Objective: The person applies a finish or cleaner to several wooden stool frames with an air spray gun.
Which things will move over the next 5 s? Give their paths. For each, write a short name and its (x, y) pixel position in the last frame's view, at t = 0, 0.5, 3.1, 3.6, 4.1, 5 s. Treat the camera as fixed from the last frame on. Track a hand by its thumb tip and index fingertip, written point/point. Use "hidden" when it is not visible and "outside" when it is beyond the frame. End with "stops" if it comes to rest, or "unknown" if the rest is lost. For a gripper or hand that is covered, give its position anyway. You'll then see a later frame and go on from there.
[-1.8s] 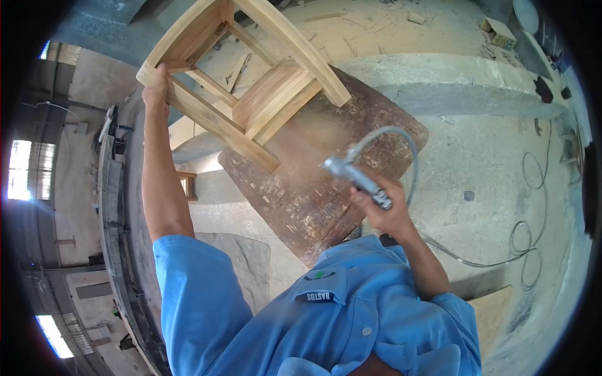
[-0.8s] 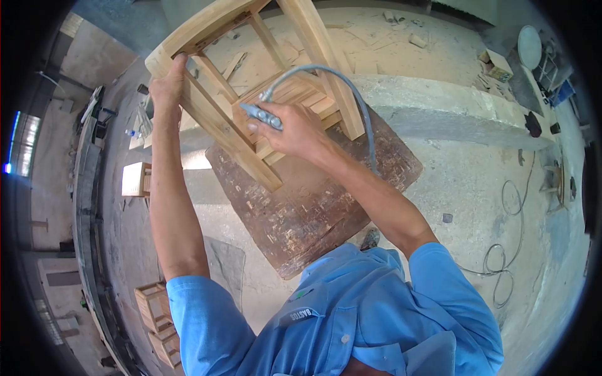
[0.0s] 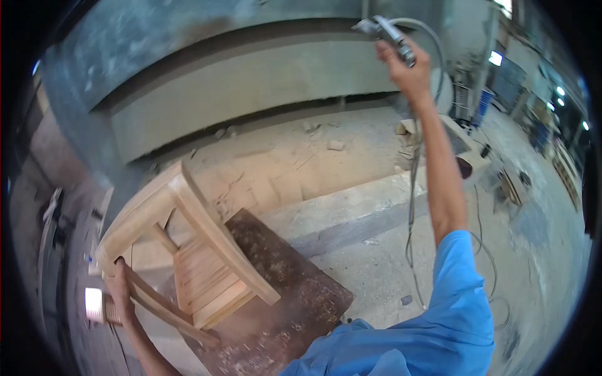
slatted wooden stool: (186, 256) (192, 278) hidden hidden hidden hidden
left hand: (119, 254)/(117, 249) (205, 341)/(188, 334) unknown
right hand: (380, 43)/(383, 30) (355, 64)/(357, 54) unknown

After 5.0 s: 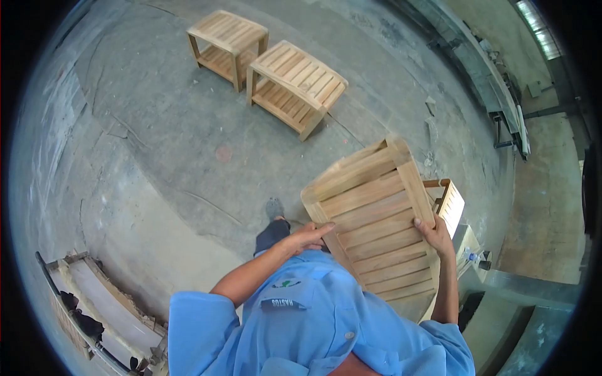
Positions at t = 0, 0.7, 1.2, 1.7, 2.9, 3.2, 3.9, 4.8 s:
slatted wooden stool: (378, 226) (370, 166) (367, 149) (359, 136) hidden hidden hidden (359, 113)
slatted wooden stool: (123, 370) (123, 370) (123, 370) (123, 370) (123, 370) (123, 370) (123, 370) outside
left hand: (333, 224)/(329, 228) (369, 145)/(359, 156) (358, 128)/(349, 137) (284, 197)/(280, 201) (262, 347)/(265, 343) outside outside outside
right hand: (417, 220)/(421, 214) (401, 121)/(400, 131) (379, 112)/(382, 119) (375, 127)/(376, 126) (107, 307)/(106, 298) (137, 327)/(136, 317) (139, 351)/(141, 344) outside

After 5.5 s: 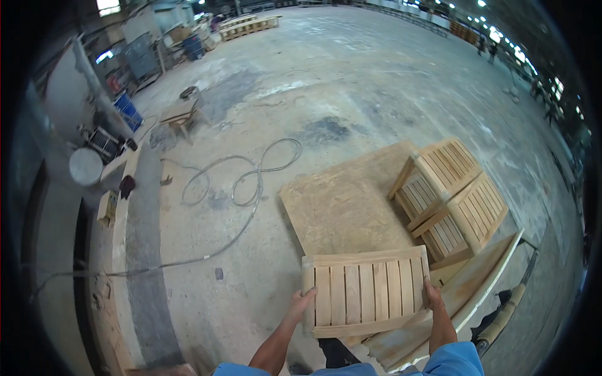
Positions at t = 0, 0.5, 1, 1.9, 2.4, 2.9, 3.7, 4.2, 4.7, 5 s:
slatted wooden stool: (367, 291) (314, 347) hidden hidden outside hidden hidden hidden hidden hidden
left hand: (315, 289)/(311, 292) outside unknown
right hand: (426, 280)/(424, 286) (399, 298)/(388, 295) outside unknown

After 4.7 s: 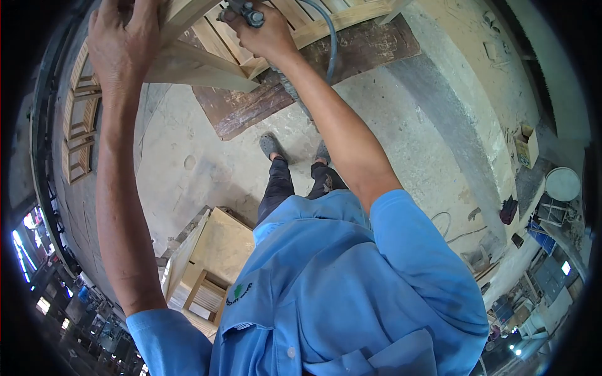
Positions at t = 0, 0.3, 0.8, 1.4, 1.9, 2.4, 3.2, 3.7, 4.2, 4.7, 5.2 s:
metal air spray gun: (243, 11) (256, 7) outside (407, 6) (315, 4) (286, 12) (333, 62) (348, 91) (286, 97) (393, 62) (419, 109)
slatted wooden stool: (245, 28) (246, 27) (253, 13) (272, 5) (270, 14) (279, 19) (299, 11) (297, 10) (284, 6) outside (310, 4)
brown square turntable top: (301, 66) (301, 66) (309, 70) (324, 64) (308, 69) (305, 65) stops
left hand: outside outside outside outside outside outside outside/(139, 3) outside/(138, 4) outside/(132, 6) outside outside
right hand: (227, 11)/outside (237, 3)/outside outside outside (300, 8)/outside (269, 21)/outside (321, 71)/(321, 38) (335, 96)/(335, 58) (282, 108)/(280, 72) (367, 67)/(375, 30) (390, 101)/(398, 67)

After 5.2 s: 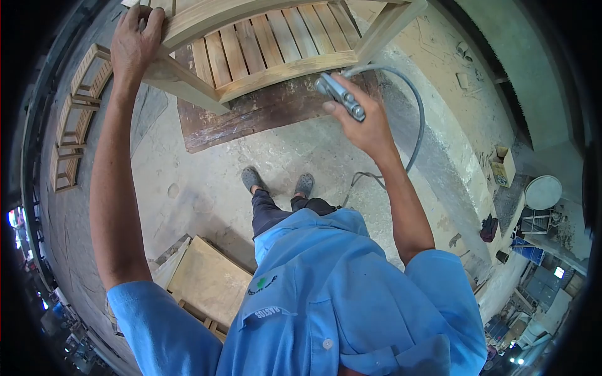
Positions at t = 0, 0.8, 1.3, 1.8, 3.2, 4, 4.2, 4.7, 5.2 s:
metal air spray gun: (340, 96) (349, 87) (355, 80) (352, 37) (382, 77) (354, 31) (360, 46) (380, 37) (320, 53)
slatted wooden stool: (268, 33) (266, 31) (265, 30) (267, 27) (262, 29) (261, 25) (259, 23) (213, 19) (172, 29)
brown square turntable top: (275, 94) (275, 94) (275, 94) (275, 94) (275, 94) (275, 94) (275, 94) (260, 84) (231, 85)
left hand: (157, 14)/(152, 11) (157, 12)/(151, 10) (157, 11)/(150, 9) (156, 11)/(149, 9) (156, 11)/(148, 11) (156, 9)/(147, 10) (158, 9)/(148, 10) (185, 11)/outside (187, 23)/(164, 5)
right hand: (327, 103)/(335, 76) (338, 94)/(345, 68) (343, 86)/(352, 61) (339, 45)/(349, 24) (370, 82)/(383, 63) (342, 38)/(354, 19) (348, 51)/(358, 32) (357, 37)/(384, 14) (303, 54)/(326, 34)

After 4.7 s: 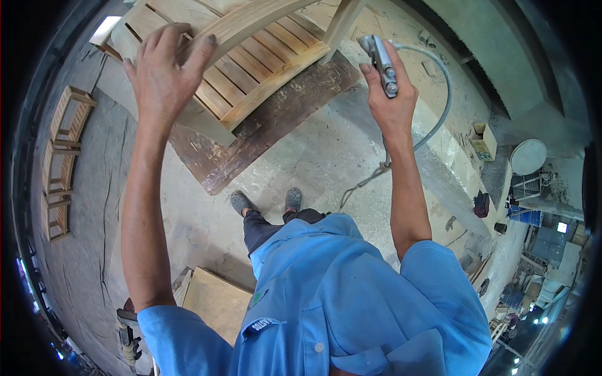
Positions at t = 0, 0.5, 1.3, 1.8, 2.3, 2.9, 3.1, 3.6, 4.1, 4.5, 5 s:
metal air spray gun: (380, 64) (326, 78) (351, 48) (355, 60) (451, 131) (446, 124) (439, 132) (430, 124) (419, 149) (401, 174) (442, 224)
slatted wooden stool: (235, 52) (196, 61) (244, 35) (255, 36) (307, 47) (344, 68) (338, 63) (319, 62) (306, 64) (300, 69) (295, 67)
brown square turntable top: (256, 109) (214, 116) (256, 103) (264, 103) (329, 110) (361, 112) (358, 112) (341, 110) (318, 115) (305, 119) (307, 130)
left hand: (210, 43)/(186, 29) (212, 56)/(183, 35) (208, 54)/(185, 31) (200, 58)/(184, 32) (193, 60)/(189, 32) (292, 75)/(265, 48) (276, 73)/(257, 44) (247, 66)/(232, 40) (251, 39)/(235, 23) (240, 31)/(229, 22) (220, 71)/(209, 37)
right hand: (362, 66)/(381, 44) (311, 80)/(328, 61) (339, 51)/(349, 35) (346, 63)/(352, 47) (446, 132)/(446, 116) (442, 131)/(441, 114) (434, 140)/(434, 121) (422, 131)/(425, 112) (416, 156)/(414, 135) (396, 188)/(396, 157) (426, 233)/(449, 211)

